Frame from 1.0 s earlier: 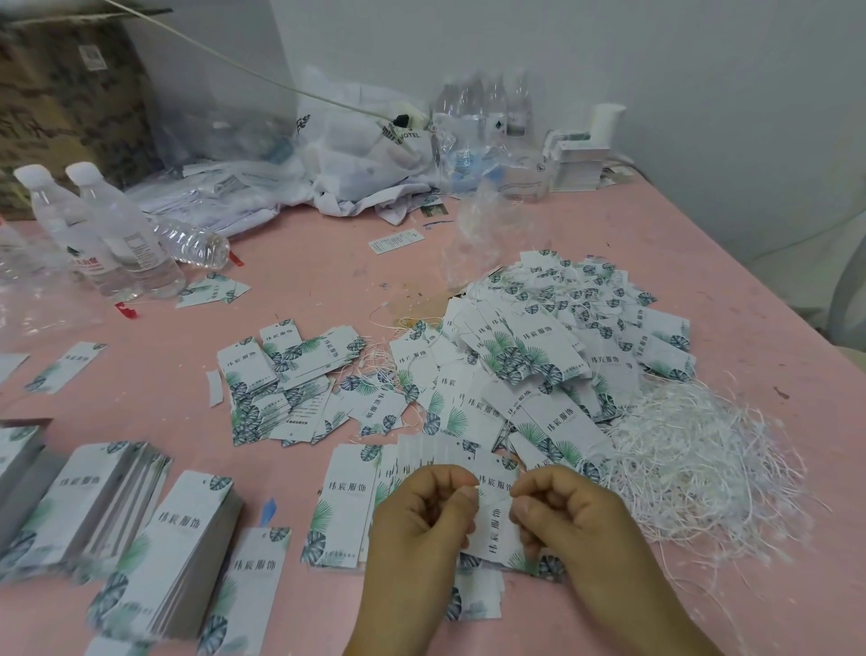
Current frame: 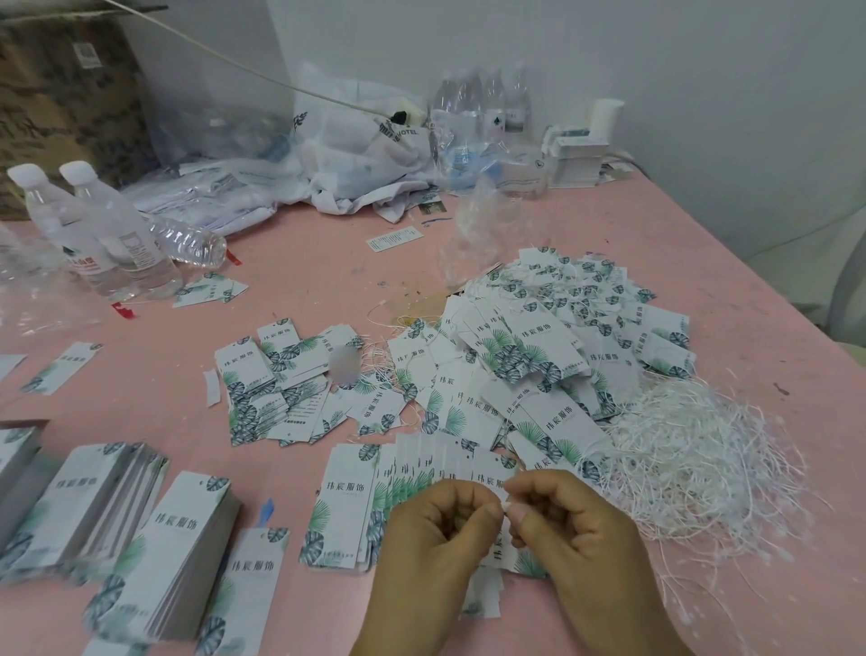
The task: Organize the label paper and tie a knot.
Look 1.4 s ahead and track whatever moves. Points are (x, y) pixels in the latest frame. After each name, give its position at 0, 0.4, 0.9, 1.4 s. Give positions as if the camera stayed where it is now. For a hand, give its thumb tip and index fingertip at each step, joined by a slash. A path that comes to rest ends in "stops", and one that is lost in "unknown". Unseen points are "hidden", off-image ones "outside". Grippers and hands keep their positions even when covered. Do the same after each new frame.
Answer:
white leaf-print label tag: (499, 541) (506, 549) (527, 550) (527, 510)
thin white tag string: (505, 507) (510, 514) (478, 500) (426, 456)
left hand: (500, 514)/(508, 517) (511, 526)/(518, 513) (490, 497)/(490, 506) (414, 457)/(421, 459)
right hand: (506, 512)/(499, 490) (514, 522)/(514, 501) (476, 552)/(458, 488) (526, 505)/(512, 487)

